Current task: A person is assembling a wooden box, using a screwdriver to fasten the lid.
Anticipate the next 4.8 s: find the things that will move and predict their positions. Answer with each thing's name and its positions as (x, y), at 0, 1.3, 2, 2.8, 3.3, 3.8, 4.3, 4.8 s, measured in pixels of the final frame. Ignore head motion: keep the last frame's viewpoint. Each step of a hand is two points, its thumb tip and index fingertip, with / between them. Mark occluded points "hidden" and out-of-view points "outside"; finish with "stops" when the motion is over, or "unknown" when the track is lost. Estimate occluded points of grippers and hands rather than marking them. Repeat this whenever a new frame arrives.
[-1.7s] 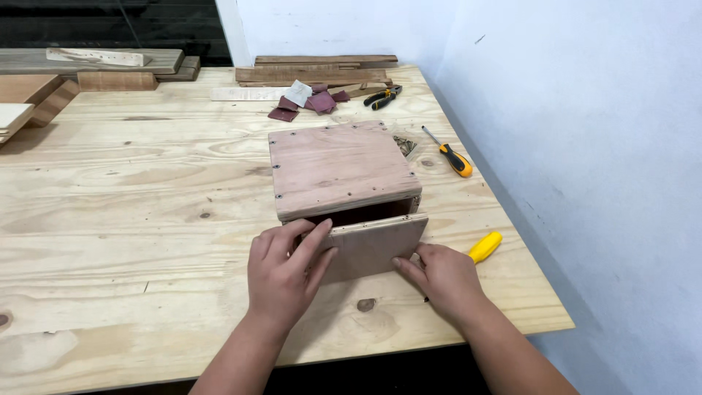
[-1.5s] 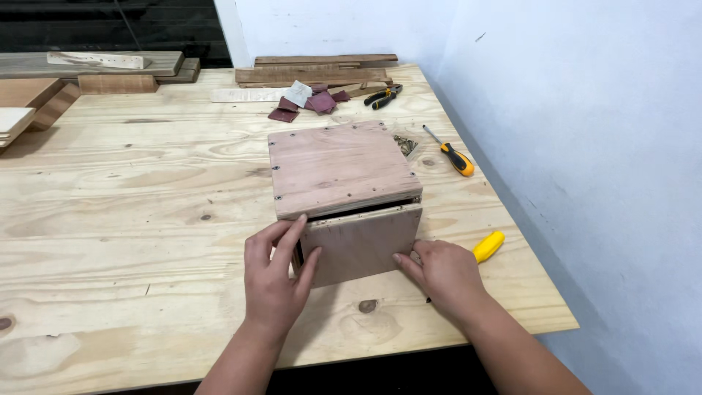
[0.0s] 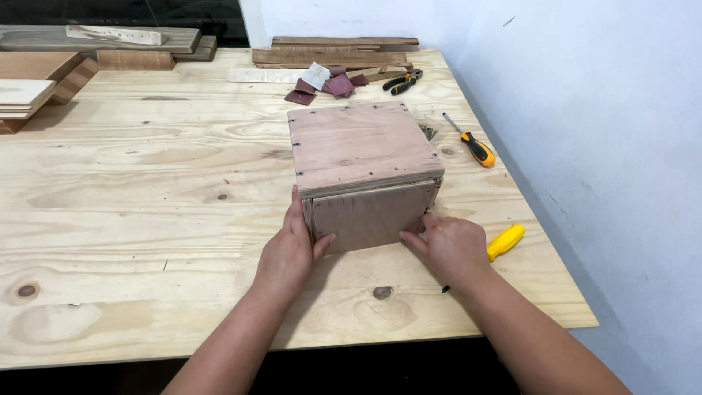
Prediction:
left hand: (333, 238)/(294, 189) (330, 246)/(298, 194) (329, 234)/(299, 195) (338, 197)/(310, 161) (337, 197)/(310, 164) (338, 198)/(311, 164) (333, 201)/(310, 164) (323, 196)/(304, 156)
right hand: (405, 233)/(429, 235) (406, 230)/(428, 221) (404, 228)/(427, 221) (417, 183)/(425, 168) (432, 177)/(425, 165) (431, 176)/(426, 165) (434, 183)/(436, 170) (426, 185)/(431, 167)

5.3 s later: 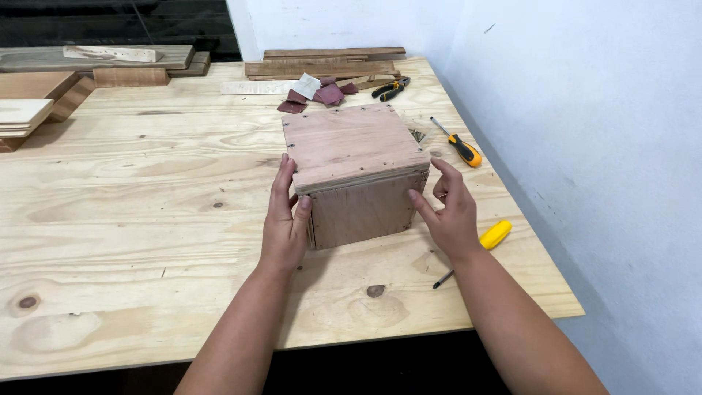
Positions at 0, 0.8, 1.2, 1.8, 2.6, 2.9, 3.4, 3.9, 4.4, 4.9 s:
plywood panel: (361, 212) (370, 208) (371, 210) (371, 210) (340, 194) stops
wooden box: (353, 165) (355, 161) (355, 161) (355, 161) (335, 149) (333, 148) (333, 148) (331, 149) (335, 150) (336, 153)
left hand: (306, 196)/(291, 160) (349, 196)/(357, 176) (339, 191)/(351, 173) (337, 192)/(349, 173) (292, 178)/(310, 162) (292, 176)/(309, 163) (292, 177)/(307, 163) (291, 177)/(307, 163) (292, 178)/(306, 160) (299, 182)/(307, 162)
right hand: (414, 191)/(436, 161) (418, 184)/(421, 177) (421, 181)/(423, 174) (422, 182)/(425, 174) (343, 140)/(339, 151) (365, 158)/(364, 166) (360, 157)/(361, 161) (359, 167)/(375, 169) (360, 179)/(363, 165) (373, 184)/(369, 156)

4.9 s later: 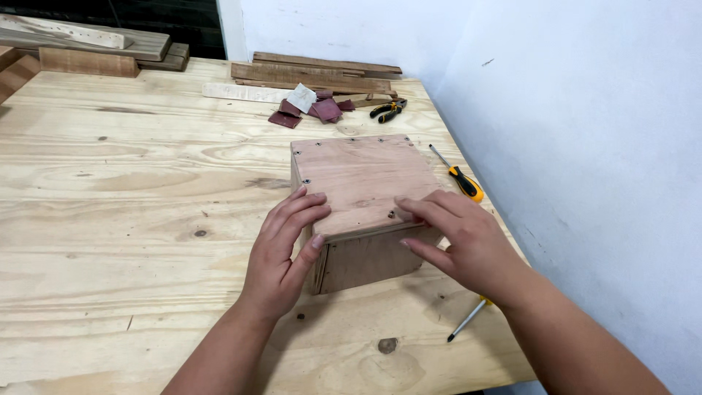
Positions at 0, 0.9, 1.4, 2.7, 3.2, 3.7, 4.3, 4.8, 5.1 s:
plywood panel: (373, 261) (379, 258) (380, 258) (391, 253) (385, 248) (378, 246) (382, 250) stops
left hand: (321, 234)/(329, 208) (340, 246)/(328, 213) (342, 243)/(328, 214) (340, 245)/(327, 213) (344, 248)/(329, 215) (347, 245)/(333, 214) (344, 249)/(330, 217) stops
right hand: (402, 238)/(400, 208) (424, 243)/(423, 217) (434, 224)/(427, 206) (478, 180)/(429, 196) (435, 166)/(430, 174) (431, 158)/(435, 150) (436, 192)/(436, 192) (425, 209)/(424, 216) (417, 214)/(427, 220)

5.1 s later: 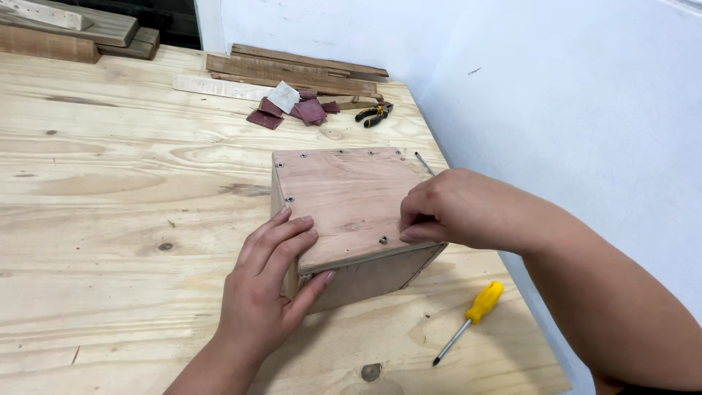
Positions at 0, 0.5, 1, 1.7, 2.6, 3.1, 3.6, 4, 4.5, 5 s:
yellow screwdriver: (473, 315) (473, 315) (473, 315) (470, 309) (506, 140) (500, 145) (462, 141) (478, 142) (465, 143) (460, 143)
right hand: (410, 233)/(421, 240) (416, 231)/(412, 231) (403, 223)/(436, 228) (479, 314)/(468, 304) (572, 79)/(554, 49) (524, 81)/(526, 65) (556, 32)/(482, 67) (500, 55)/(518, 21) (532, 43)/(510, 52) (547, 35)/(480, 79)

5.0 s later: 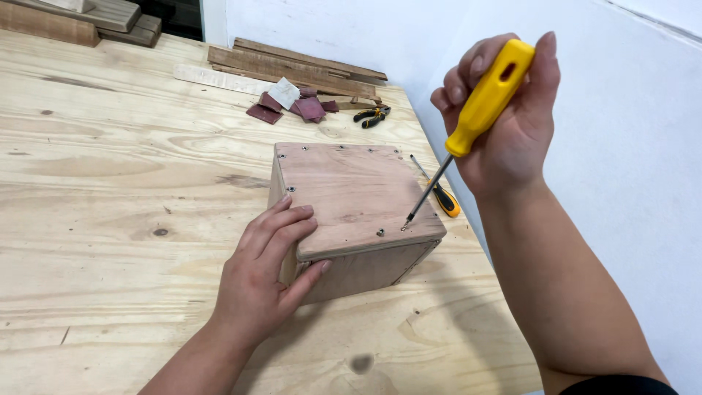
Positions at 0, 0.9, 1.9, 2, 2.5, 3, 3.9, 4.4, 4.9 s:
wooden box: (354, 211) (355, 211) (354, 212) (355, 212) (387, 220) stops
yellow screwdriver: (466, 131) (477, 120) (473, 123) (474, 123) (491, 142) (565, 158) (591, 146) (537, 152) (520, 152)
left hand: (325, 261)/(314, 226) (325, 268)/(281, 200) (322, 267)/(294, 208) (323, 267)/(293, 208) (372, 164)/(385, 132) outside/(572, 96) outside/(608, 110) (547, 93)/(529, 80) (518, 70)/(490, 61)
right hand: (548, 38)/(483, 77) (526, 49)/(479, 70) (483, 63)/(480, 90) (521, 50)/(471, 68) (474, 95)/(465, 93) (496, 112)/(457, 128) (449, 154)/(468, 138) (473, 133)/(464, 123) (465, 128)/(473, 117)

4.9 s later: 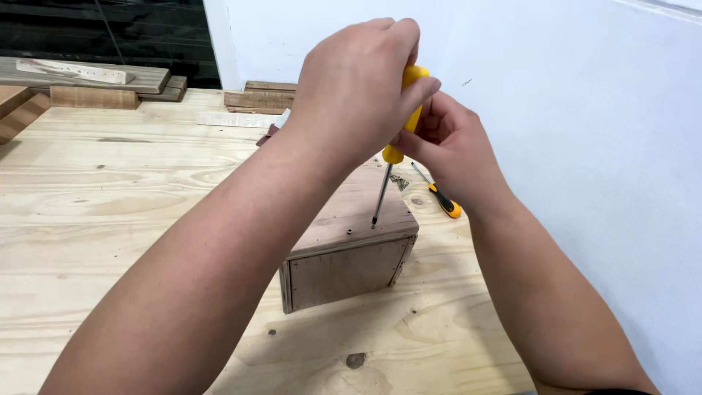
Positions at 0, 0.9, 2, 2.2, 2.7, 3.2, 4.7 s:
wooden box: (351, 222) (351, 222) (351, 222) (351, 222) (351, 222) (351, 222) (339, 213)
yellow screwdriver: (396, 148) (390, 146) (396, 154) (392, 164) (400, 143) (391, 140) (389, 136)
left hand: (425, 77)/(397, 74) (429, 83)/(428, 95) (441, 91)/(457, 75) (432, 99)/(407, 70) (427, 82)/(455, 66) (424, 78)/(418, 75) (370, 250)/(342, 202)
right hand: (391, 133)/(399, 122) (401, 125)/(379, 121) (393, 149)/(401, 143) (399, 154)/(405, 151) (390, 130)/(384, 129) (381, 129)/(391, 124) (377, 119)/(389, 126)

